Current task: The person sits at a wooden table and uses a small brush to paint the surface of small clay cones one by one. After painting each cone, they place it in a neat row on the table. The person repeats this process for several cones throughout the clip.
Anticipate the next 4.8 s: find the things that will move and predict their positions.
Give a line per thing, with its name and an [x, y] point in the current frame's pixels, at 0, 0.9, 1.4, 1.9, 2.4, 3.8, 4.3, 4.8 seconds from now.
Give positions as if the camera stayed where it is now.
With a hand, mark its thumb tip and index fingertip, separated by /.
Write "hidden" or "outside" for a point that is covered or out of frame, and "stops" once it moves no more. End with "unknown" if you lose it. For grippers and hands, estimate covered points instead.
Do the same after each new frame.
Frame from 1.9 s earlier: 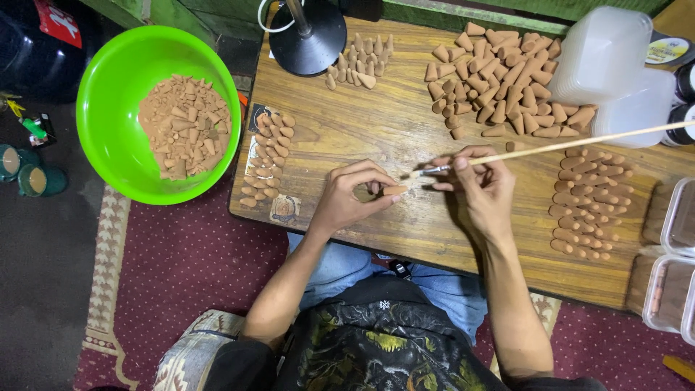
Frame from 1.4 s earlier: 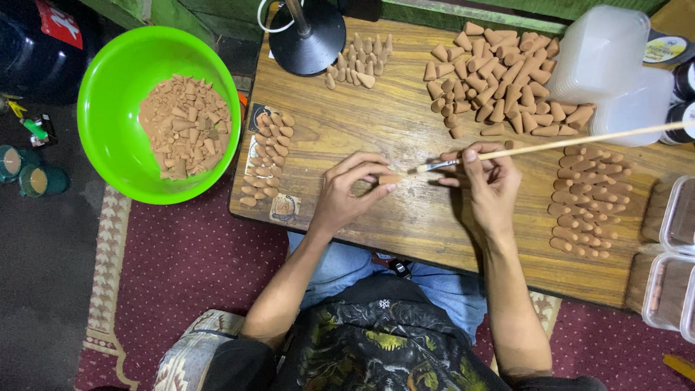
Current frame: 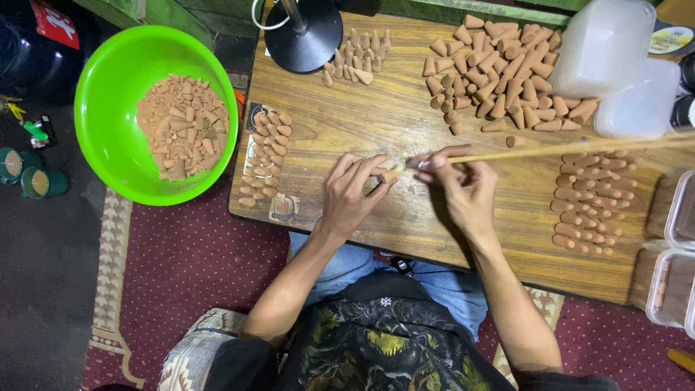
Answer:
long wooden paintbrush: [554, 151] [555, 158] [554, 173] [558, 168] [562, 163] [541, 141] [555, 153] [554, 149]
left hand: [389, 175]/[387, 159] [391, 179]/[386, 173] [388, 180]/[379, 171] [387, 179]/[376, 169] [385, 170]/[389, 158] [390, 176]/[393, 152] [391, 177]/[397, 151] [394, 180]/[388, 147]
right hand: [437, 156]/[431, 158] [430, 165]/[431, 165] [450, 159]/[449, 158] [448, 159]/[448, 159] [464, 148]/[461, 149] [438, 156]/[433, 157] [455, 151]/[455, 149] [459, 150]/[456, 148]

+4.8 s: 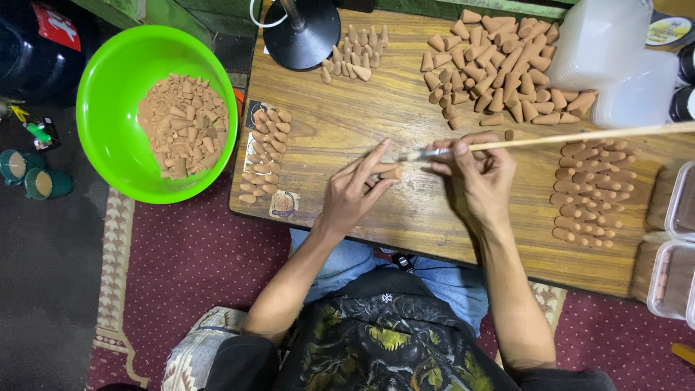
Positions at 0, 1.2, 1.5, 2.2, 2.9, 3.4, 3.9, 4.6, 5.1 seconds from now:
long wooden paintbrush: [552, 140] [547, 140] [537, 131] [546, 131] [547, 133] [552, 139] [549, 156] [548, 148] [544, 144]
left hand: [392, 175]/[386, 142] [386, 174]/[385, 146] [394, 178]/[387, 145] [392, 178]/[386, 149] [390, 178]/[385, 147] [394, 174]/[396, 168] [388, 171]/[384, 149] [393, 176]/[389, 168] [389, 176]/[382, 168]
right hand: [457, 143]/[454, 141] [451, 152]/[451, 152] [439, 153]/[440, 153] [443, 149]/[443, 146] [452, 144]/[451, 142] [461, 141]/[460, 142] [439, 154]/[438, 154] [448, 151]/[447, 153] [442, 160]/[441, 157]

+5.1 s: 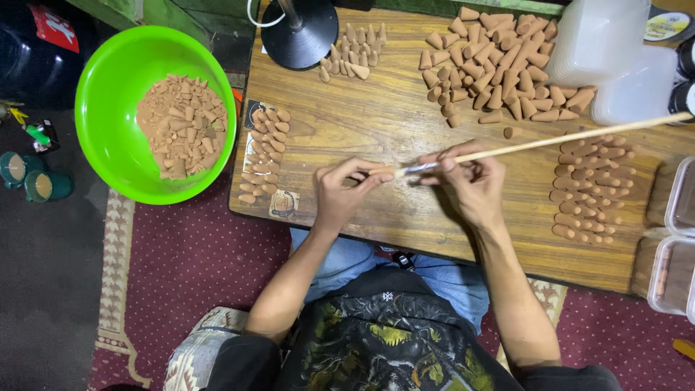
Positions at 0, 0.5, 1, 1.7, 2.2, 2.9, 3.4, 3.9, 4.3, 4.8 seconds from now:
long wooden paintbrush: [543, 141] [517, 141] [551, 138] [556, 138] [551, 138] [557, 138] [540, 135] [529, 132] [539, 135] [547, 136]
small tan clay cone: [382, 171] [381, 172] [387, 177] [396, 169] [368, 185] [392, 178] [391, 177] [393, 181] [387, 175] [391, 168]
left hand: [389, 175]/[382, 166] [388, 181]/[378, 152] [395, 180]/[391, 171] [401, 188]/[404, 171] [373, 193]/[372, 187] [393, 183]/[395, 178] [392, 183]/[394, 174] [396, 184]/[392, 177] [396, 183]/[391, 172] [388, 177]/[396, 154]
right hand: [442, 158]/[441, 155] [436, 156]/[432, 154] [466, 140]/[459, 142] [476, 134]/[470, 138] [466, 138]/[462, 141] [461, 143]/[458, 145] [436, 157]/[433, 156] [433, 162]/[430, 160] [438, 158]/[437, 154] [448, 149]/[446, 147]

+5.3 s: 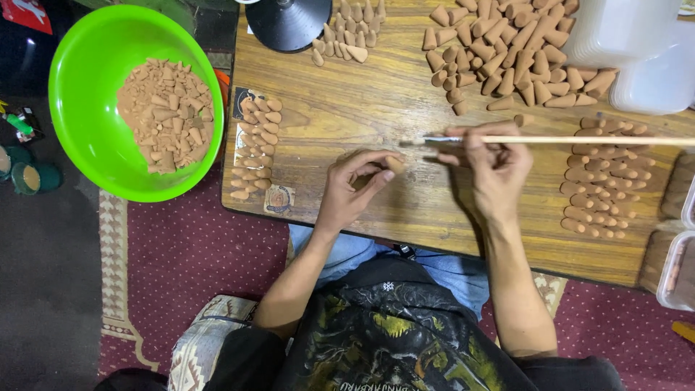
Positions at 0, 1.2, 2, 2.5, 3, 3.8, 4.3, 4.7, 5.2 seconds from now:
right hand: [473, 134]/[472, 131] [453, 146]/[455, 142] [459, 143]/[460, 141] [471, 134]/[469, 135] [446, 152]/[446, 150] [458, 137]/[456, 137] [464, 134]/[462, 136] [456, 147]/[458, 146] [450, 146]/[448, 144]

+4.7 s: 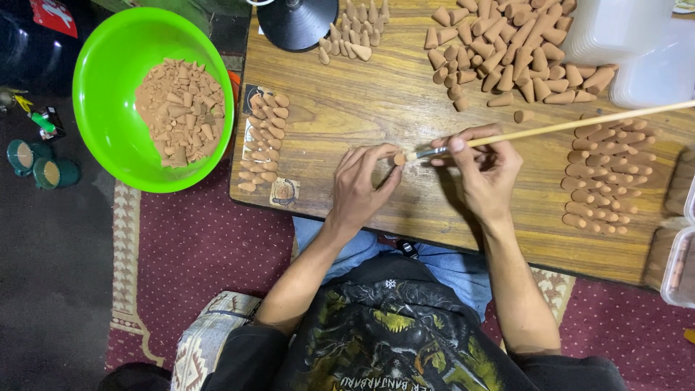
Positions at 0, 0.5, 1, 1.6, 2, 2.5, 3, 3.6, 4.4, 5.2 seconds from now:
long wooden paintbrush: [552, 128] [551, 121] [559, 127] [561, 120] [562, 114] [563, 115] [566, 114] [567, 122] [549, 125] [558, 117]
small tan clay cone: [399, 160] [402, 159] [402, 156] [404, 162] [404, 168] [404, 166] [404, 165] [398, 176] [394, 169] [392, 162]
left hand: [398, 165]/[397, 151] [400, 165]/[398, 149] [400, 165]/[401, 152] [400, 165]/[398, 140] [406, 170]/[399, 149] [406, 168]/[395, 143] [400, 169]/[402, 146] [396, 178]/[398, 169] [401, 167]/[394, 160] [399, 167]/[391, 151]
right hand: [455, 138]/[457, 138] [450, 138]/[449, 137] [464, 129]/[462, 127] [469, 123]/[467, 123] [457, 132]/[457, 131] [466, 131]/[464, 128] [471, 129]/[468, 130] [492, 125]/[488, 128] [443, 150]/[448, 146] [441, 141]/[440, 140]

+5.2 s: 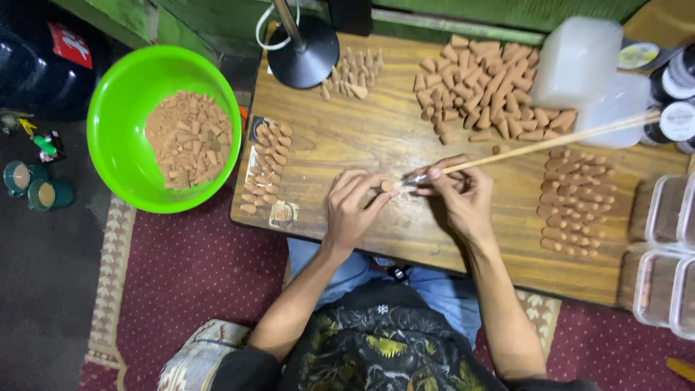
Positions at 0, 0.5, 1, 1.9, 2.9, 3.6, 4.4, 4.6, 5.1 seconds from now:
long wooden paintbrush: [530, 149] [529, 160] [514, 152] [529, 162] [538, 168] [546, 217] [544, 226] [544, 219] [538, 213]
left hand: [393, 191]/[386, 176] [391, 200]/[386, 191] [385, 195]/[376, 187] [389, 192]/[383, 171] [390, 192]/[389, 181] [396, 191]/[390, 179] [396, 192]/[394, 182] [396, 192]/[393, 182] [390, 189]/[388, 183]
right hand: [430, 168]/[430, 167] [442, 169]/[443, 166] [440, 164]/[440, 165] [450, 165]/[446, 166] [425, 183]/[427, 174] [405, 195]/[412, 194] [418, 182]/[422, 181] [412, 184]/[419, 183] [409, 191]/[420, 188]

